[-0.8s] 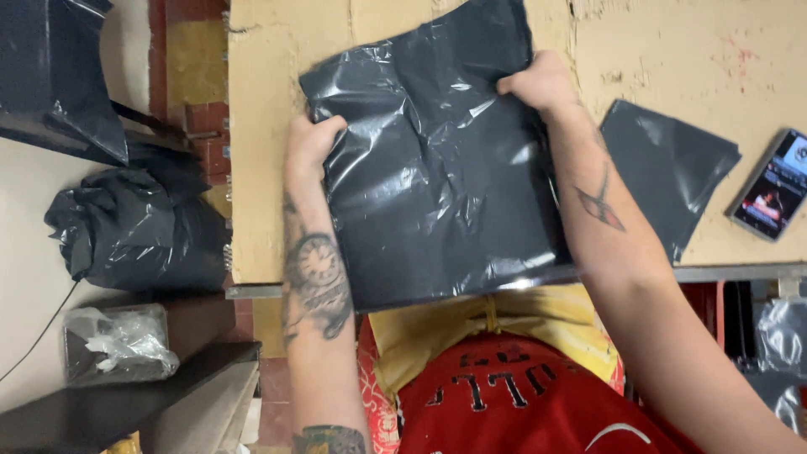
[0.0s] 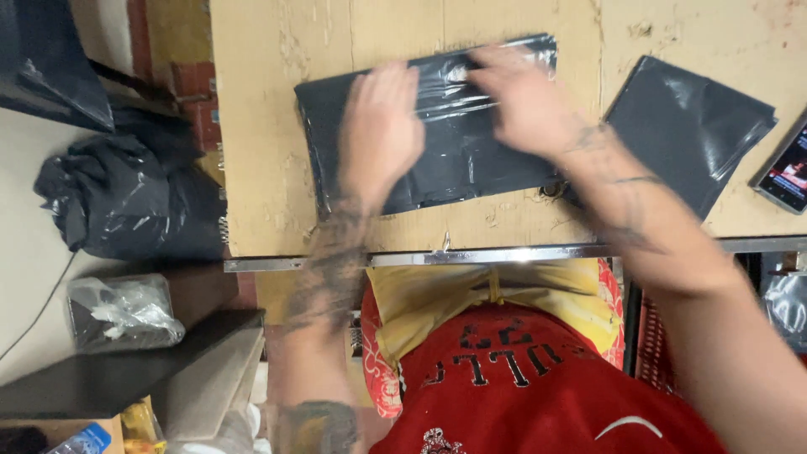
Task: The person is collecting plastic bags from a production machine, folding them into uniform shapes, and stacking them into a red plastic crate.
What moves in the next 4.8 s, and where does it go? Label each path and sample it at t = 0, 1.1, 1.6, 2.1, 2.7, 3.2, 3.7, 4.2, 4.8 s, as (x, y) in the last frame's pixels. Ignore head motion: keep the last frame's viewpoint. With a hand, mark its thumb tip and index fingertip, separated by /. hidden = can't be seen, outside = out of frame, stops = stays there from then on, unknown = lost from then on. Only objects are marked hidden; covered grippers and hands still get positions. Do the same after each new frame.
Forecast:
black plastic bag: (431, 129) (476, 149) (462, 159) (701, 134) (670, 155) (506, 139) (465, 148) (474, 149) (477, 132)
stack of folded black plastic bags: (681, 141) (681, 141) (681, 141) (675, 152) (668, 163) (511, 147) (468, 154) (477, 155) (479, 137)
left hand: (369, 134)/(385, 118) (514, 242)/(496, 194) (451, 207)/(407, 183) (578, 177)/(576, 170) (588, 184)/(572, 158) (410, 133)/(410, 96) (485, 160)/(445, 107) (468, 187)/(407, 119) (461, 197)/(408, 116)
right hand: (525, 113)/(487, 94) (566, 79)/(553, 53) (471, 119)/(460, 74) unknown

